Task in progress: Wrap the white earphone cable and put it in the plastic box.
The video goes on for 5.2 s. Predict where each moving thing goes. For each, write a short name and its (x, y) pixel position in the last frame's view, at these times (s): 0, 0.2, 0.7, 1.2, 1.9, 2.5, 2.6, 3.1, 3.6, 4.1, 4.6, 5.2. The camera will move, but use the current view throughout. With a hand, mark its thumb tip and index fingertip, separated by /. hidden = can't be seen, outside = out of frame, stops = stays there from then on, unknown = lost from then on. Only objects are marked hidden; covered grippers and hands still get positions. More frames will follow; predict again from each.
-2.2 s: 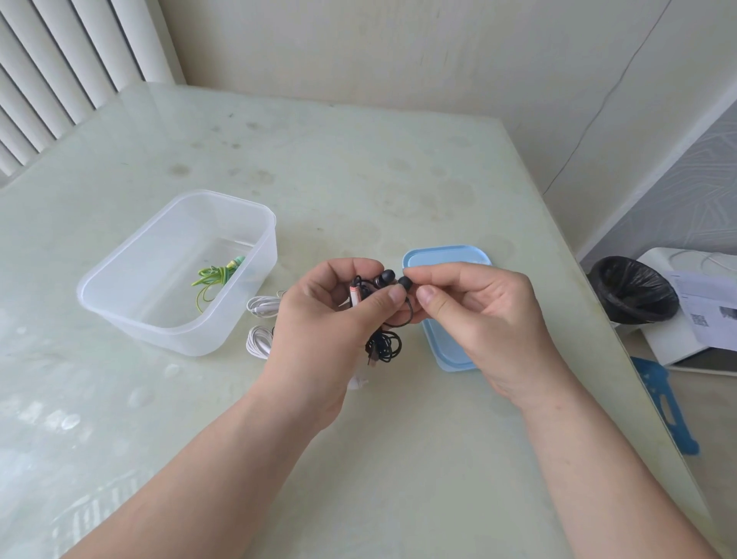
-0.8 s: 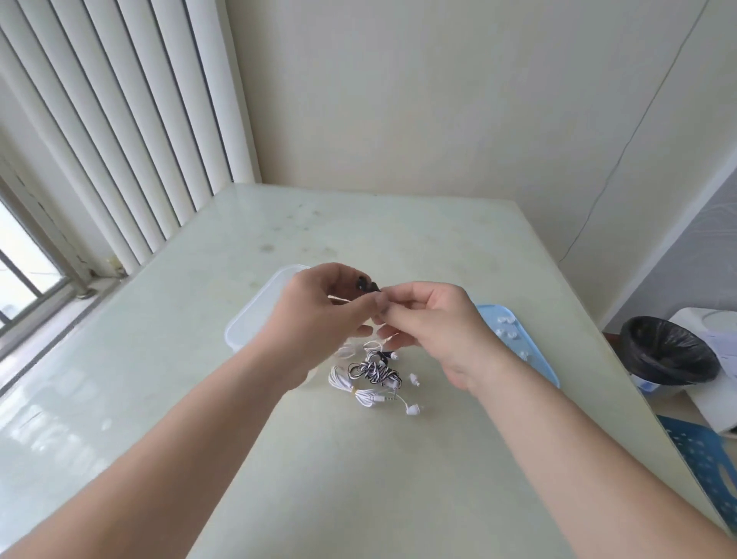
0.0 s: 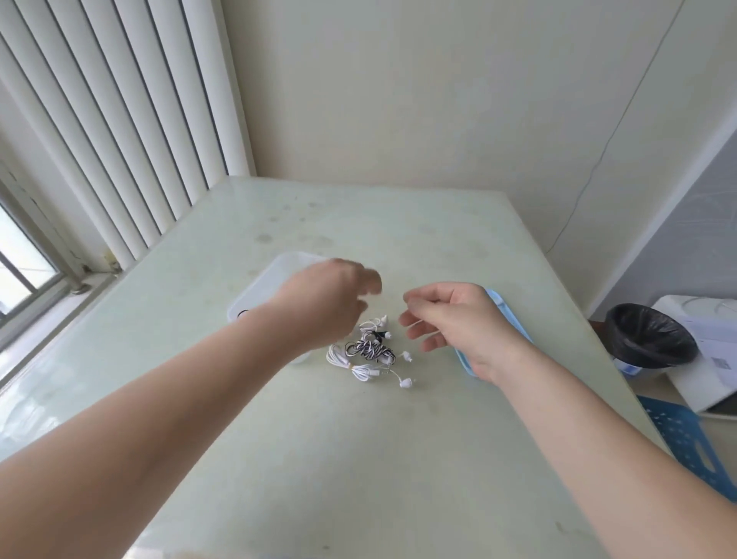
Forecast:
white earphones: (373, 326) (388, 329) (438, 239) (425, 280) (467, 349) (463, 347) (462, 346) (457, 350) (466, 357) (465, 359) (447, 337) (444, 336)
white silicone ear tip: hidden hidden hidden hidden (509, 334) (509, 334) (509, 334) (509, 334) (509, 334) (499, 329) (463, 315) (470, 316)
left hand: (356, 294)/(375, 281) (355, 313)/(374, 309) (408, 264)/(412, 262) (466, 313)/(432, 305) (481, 357)/(481, 347) (476, 337)/(464, 340) (479, 338)/(463, 338) (471, 336)/(470, 321) (477, 341)/(479, 338) (471, 340)/(472, 337) (452, 320)/(453, 315) (455, 325)/(453, 322)
right hand: (412, 304)/(404, 302) (432, 309)/(423, 311) (453, 311)/(451, 297) (475, 311)/(471, 298) (490, 362)/(485, 351) (503, 346)/(495, 351) (503, 346)/(498, 350) (504, 358)/(498, 346) (503, 343)/(502, 341) (504, 337)/(497, 337) (471, 320)/(469, 310) (473, 326)/(474, 319)

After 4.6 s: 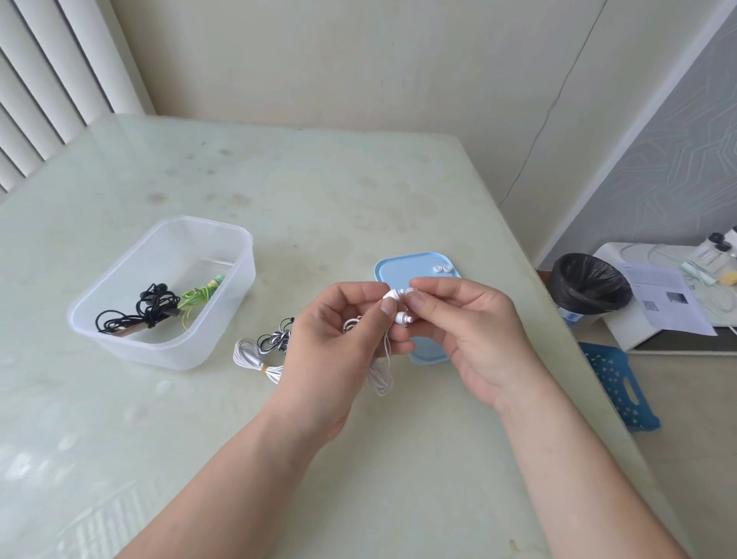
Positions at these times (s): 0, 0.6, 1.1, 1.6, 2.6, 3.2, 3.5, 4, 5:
white earphones: (375, 338) (373, 335) (374, 335) (376, 335) (377, 342) (374, 341) (373, 340) (372, 338) (230, 275)
white silicone ear tip: (404, 294) (412, 297) (409, 302) (406, 297) (387, 291) (374, 304) (374, 305) (368, 300) hidden
white silicone ear tip: hidden hidden hidden hidden (437, 282) (410, 303) (407, 303) (402, 297) hidden
left hand: (389, 304)/(391, 297) (394, 309)/(391, 305) (394, 311)/(391, 309) (393, 309)/(393, 306) (392, 315)/(389, 302) (393, 315)/(382, 294) (393, 314)/(382, 298) (389, 307)/(376, 291) (256, 235)/(236, 226)
right hand: (414, 302)/(411, 288) (415, 310)/(416, 301) (411, 313)/(411, 307) (417, 302)/(418, 295) (449, 299)/(445, 294) (421, 310)/(412, 302) (419, 309)/(411, 300) (421, 304)/(410, 292) (315, 271)/(292, 218)

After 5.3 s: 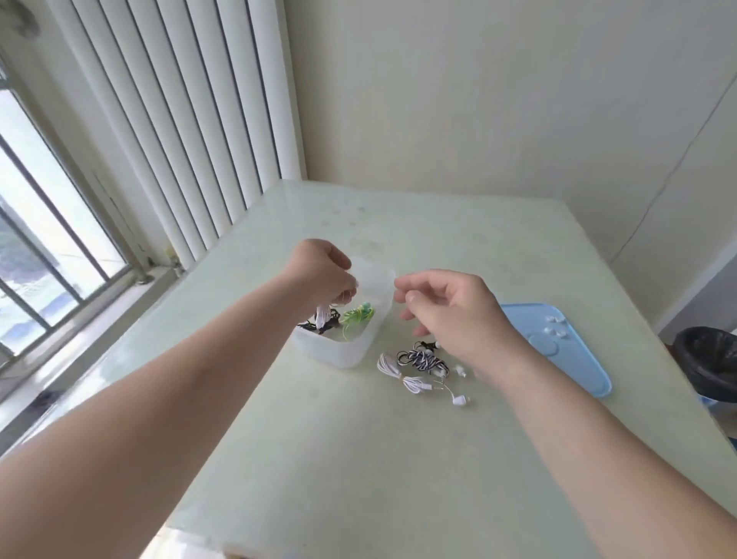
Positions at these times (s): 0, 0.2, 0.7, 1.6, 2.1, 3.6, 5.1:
white earphones: (324, 311) (335, 325) (362, 324) stops
black-and-white striped earphones: (421, 360) (421, 360) (440, 362) (493, 325) (507, 339) (484, 320) (486, 323)
white silicone ear tip: (551, 329) (551, 329) (551, 329) (551, 329) (551, 329) (521, 314) (519, 318)
left hand: (351, 287)/(345, 274) (356, 294)/(354, 286) (435, 363)/(444, 353) (520, 319)/(512, 320) (540, 345)/(531, 360) (515, 322)/(512, 316) (514, 325)/(512, 320)
right hand: (413, 296)/(396, 283) (436, 303)/(420, 292) (491, 331)/(475, 325) (524, 339)/(505, 332) (551, 366)/(537, 360) (530, 318)/(525, 316) (524, 325)/(521, 323)

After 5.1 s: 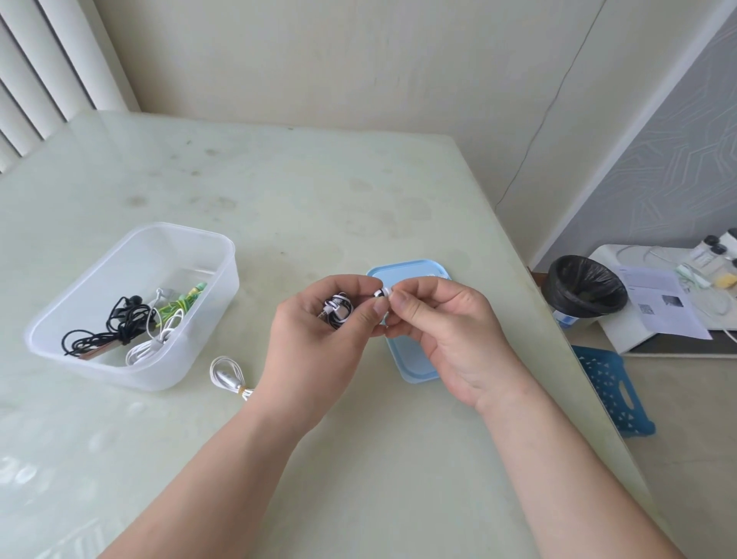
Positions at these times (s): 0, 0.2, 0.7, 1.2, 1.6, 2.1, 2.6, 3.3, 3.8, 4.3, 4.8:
black-and-white striped earphones: (339, 309) (337, 308) (345, 326) (346, 326) (328, 309) (338, 308) (334, 312) (342, 324) (331, 311) (338, 311) (338, 309)
white silicone ear tip: (387, 290) (386, 289) (385, 299) (371, 279) hidden hidden hidden hidden hidden hidden hidden
left hand: (380, 302)/(378, 296) (380, 301)/(378, 293) (375, 310)/(386, 313) (368, 282)/(379, 284) (335, 258)/(342, 264) (368, 294)/(369, 304) (376, 305)/(378, 305) (372, 306)/(376, 305) (371, 301)/(372, 291) (377, 297)/(380, 288) (378, 294)/(378, 293)
right hand: (393, 300)/(389, 298) (394, 294)/(395, 289) (390, 303)/(387, 295) (397, 297)/(393, 277) (371, 333)/(356, 314) (390, 305)/(386, 303) (436, 259)/(420, 288) (433, 286)/(435, 289) (402, 290)/(400, 282) (397, 298)/(391, 292) (394, 295)/(386, 291)

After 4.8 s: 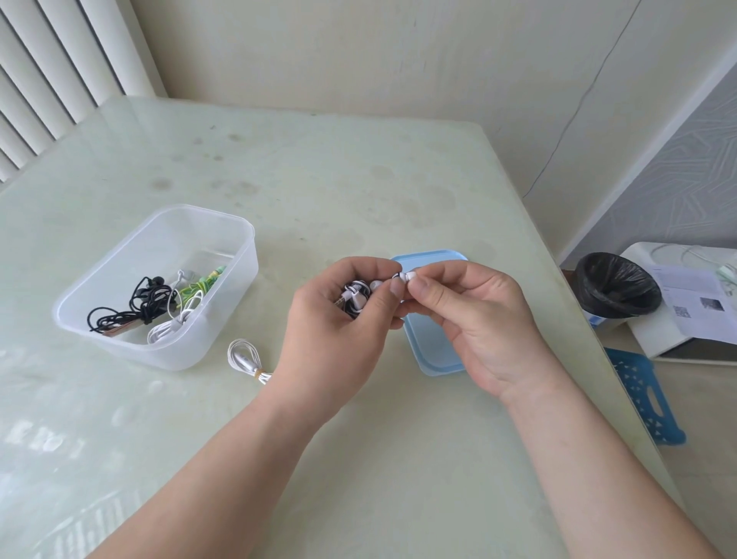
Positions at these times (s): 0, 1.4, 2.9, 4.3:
black-and-white striped earphones: (357, 296) (358, 298) (308, 282) (193, 271)
white earphones with rubber band: (248, 361) (248, 361) (248, 361) (343, 338)
left hand: (399, 282)/(399, 280) (398, 286)/(400, 287) (341, 248)/(340, 252) (338, 303)/(345, 314)
right hand: (416, 283)/(408, 280) (416, 286)/(412, 269) (385, 255)/(356, 239) (495, 267)/(484, 259)

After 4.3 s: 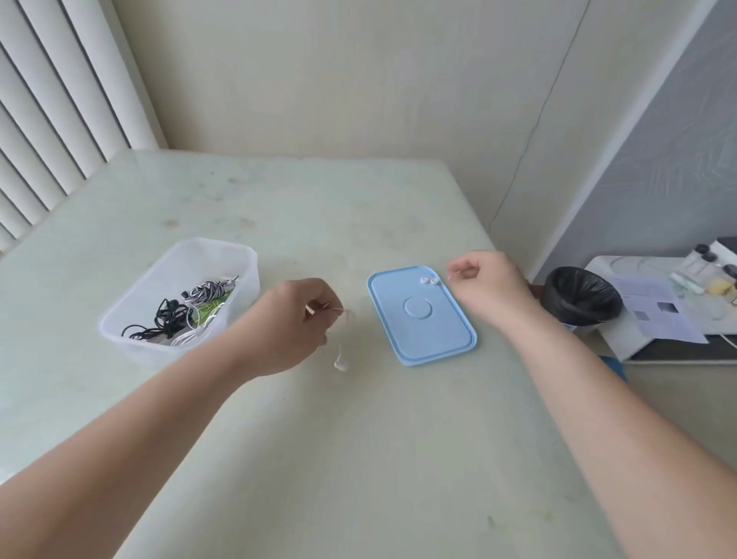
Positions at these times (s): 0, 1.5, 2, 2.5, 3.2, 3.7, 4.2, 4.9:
white earphones with rubber band: (334, 334) (324, 314) (320, 312) (321, 319) (320, 323) (321, 327) (323, 324) (321, 321)
white silicone ear tip: (424, 281) (366, 275) (356, 278) (352, 280) (351, 285) hidden hidden hidden
left hand: (329, 309)/(335, 318) (337, 281)/(341, 284) (341, 287)/(351, 284) (339, 287)/(348, 284) (340, 293)/(355, 283) (341, 296)/(351, 298) (338, 289)/(353, 289) (333, 284)/(349, 281)
right hand: (455, 275)/(446, 269) (371, 283)/(372, 278) (363, 288)/(360, 284) (357, 291)/(354, 288) (361, 290)/(356, 282) (428, 262)/(423, 259) (429, 283)/(424, 283) (424, 287)/(418, 289)

